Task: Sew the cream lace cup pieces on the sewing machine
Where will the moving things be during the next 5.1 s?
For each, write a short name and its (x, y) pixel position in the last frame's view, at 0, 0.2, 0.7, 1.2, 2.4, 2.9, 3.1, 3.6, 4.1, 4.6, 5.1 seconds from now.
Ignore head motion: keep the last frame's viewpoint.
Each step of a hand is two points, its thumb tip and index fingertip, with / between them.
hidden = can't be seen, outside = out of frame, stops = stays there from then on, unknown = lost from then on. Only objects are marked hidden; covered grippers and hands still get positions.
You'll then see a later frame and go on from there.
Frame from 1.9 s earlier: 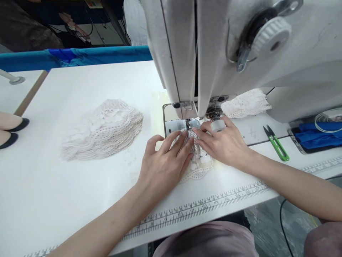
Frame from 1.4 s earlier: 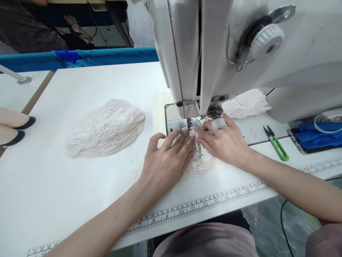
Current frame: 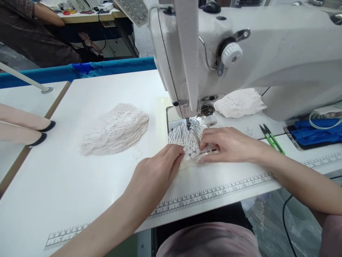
cream lace cup piece: (189, 141) (189, 140) (191, 133) (192, 133) (187, 133) (188, 134) (188, 128) (188, 134) (187, 133) (186, 124) (185, 125)
left hand: (182, 157)/(183, 156) (186, 163)/(186, 160) (191, 144)/(189, 137) (190, 139)/(175, 153) (186, 144)/(193, 136) (183, 141)/(193, 134) (186, 133)/(192, 138) (188, 151)/(196, 144) (189, 153)/(195, 141) (191, 145)/(194, 132) (190, 151)/(193, 139)
right hand: (203, 158)/(205, 154) (204, 152)/(206, 154) (202, 138)/(196, 138) (200, 135)/(197, 138) (200, 136)/(196, 141) (203, 130)/(196, 136) (196, 129)/(196, 133) (198, 139)/(194, 142) (200, 136)/(196, 141) (201, 127)/(196, 131) (202, 134)/(195, 136)

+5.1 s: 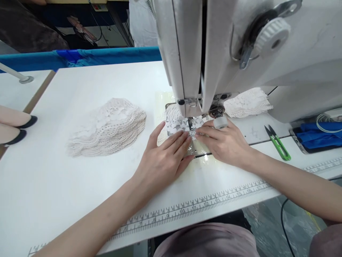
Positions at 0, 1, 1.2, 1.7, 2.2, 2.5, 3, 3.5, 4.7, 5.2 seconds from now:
cream lace cup piece: (187, 124) (184, 120) (183, 118) (187, 140) (196, 148) (197, 147) (197, 146) (195, 141) (193, 137) (192, 135)
left hand: (192, 154)/(196, 140) (193, 149)/(196, 133) (193, 148)/(195, 133) (181, 144)/(181, 136) (190, 149)/(196, 137) (194, 153)/(196, 137) (195, 152)/(196, 135) (195, 162)/(195, 146) (187, 150)/(196, 140) (185, 147)/(194, 137)
right hand: (205, 135)/(197, 137) (207, 130)/(197, 130) (207, 131)/(197, 129) (209, 131)/(198, 135) (207, 135)/(198, 134) (206, 133)/(197, 130) (206, 133)/(197, 127) (204, 141)/(198, 140) (205, 141)/(197, 144) (204, 140)/(195, 141)

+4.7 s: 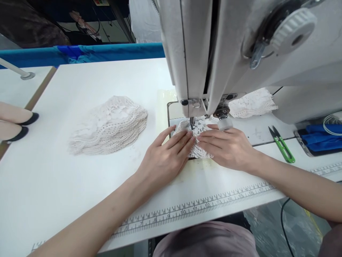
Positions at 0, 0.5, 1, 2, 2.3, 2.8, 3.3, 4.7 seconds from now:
cream lace cup piece: (196, 138) (194, 135) (194, 133) (190, 123) (189, 122) (185, 117) (177, 137) (189, 155)
left hand: (189, 151)/(198, 141) (187, 147)/(196, 137) (189, 148)/(198, 139) (192, 147)/(198, 138) (192, 145)/(195, 134) (191, 141)/(192, 126) (198, 165)/(206, 157) (193, 152)/(188, 156)
right hand: (207, 142)/(199, 145) (206, 141)/(198, 142) (205, 140)/(198, 140) (201, 143)/(197, 137) (199, 143)/(198, 135) (200, 140)/(198, 130) (207, 135)/(200, 131) (200, 149)/(196, 145)

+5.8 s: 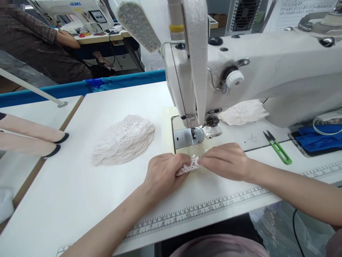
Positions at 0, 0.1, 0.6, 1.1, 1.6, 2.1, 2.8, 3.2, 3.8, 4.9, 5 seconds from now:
cream lace cup piece: (188, 166) (189, 167) (191, 167) (187, 153) (185, 149) (185, 146) stops
left hand: (189, 163)/(189, 166) (191, 163)/(195, 157) (190, 162)/(190, 159) (197, 163)/(203, 154) (193, 157)/(200, 148) (193, 154)/(200, 144) stops
right hand: (204, 160)/(201, 165) (205, 165)/(204, 171) (200, 154)/(199, 158) (201, 141)/(200, 143) (208, 145)/(201, 144) (207, 142)/(203, 143) (207, 142)/(199, 137) (207, 142)/(196, 137) stops

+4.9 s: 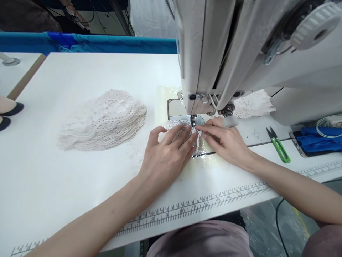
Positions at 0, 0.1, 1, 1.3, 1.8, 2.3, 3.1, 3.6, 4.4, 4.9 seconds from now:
cream lace cup piece: (184, 133) (184, 133) (184, 133) (185, 133) (185, 133) (184, 133) (185, 134) (184, 130) (182, 129) (189, 125)
left hand: (193, 145)/(199, 135) (193, 145)/(199, 135) (193, 146)/(200, 134) (193, 146)/(202, 135) (193, 146)/(199, 136) (193, 146)/(201, 136) (193, 147)/(202, 135) (193, 144)/(200, 133) (179, 150)/(186, 149) (194, 130)/(192, 139)
right hand: (207, 133)/(195, 129) (207, 134)/(194, 129) (211, 134)/(203, 134) (213, 135)/(202, 136) (210, 136)/(197, 129) (220, 128)/(208, 125) (211, 134)/(204, 136) (211, 133)/(204, 133) (204, 136)/(199, 141) (202, 126)/(197, 127)

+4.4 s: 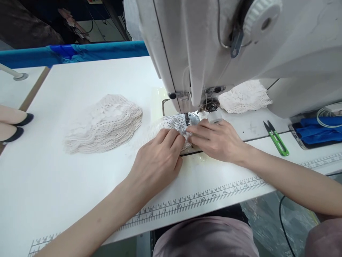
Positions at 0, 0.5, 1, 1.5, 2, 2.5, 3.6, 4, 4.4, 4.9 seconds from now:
cream lace cup piece: (175, 128) (181, 124) (180, 130) (175, 126) (173, 123) (171, 123) (168, 117) (169, 116) (173, 120) (199, 130)
left hand: (173, 149)/(181, 147) (186, 129)/(186, 138) (187, 145)/(190, 142) (183, 147)/(193, 140) (183, 139)/(192, 132) (185, 147)/(194, 139) (185, 139)/(190, 130) (185, 138)/(190, 129) (177, 133)/(177, 122) (175, 139)/(190, 133)
right hand: (196, 134)/(193, 139) (194, 124)/(191, 125) (198, 134)/(195, 138) (199, 134)/(197, 141) (202, 125)/(198, 133) (196, 137)/(192, 134) (193, 134)/(193, 127) (193, 133)/(192, 127) (190, 142)/(184, 136) (196, 141)/(192, 145)

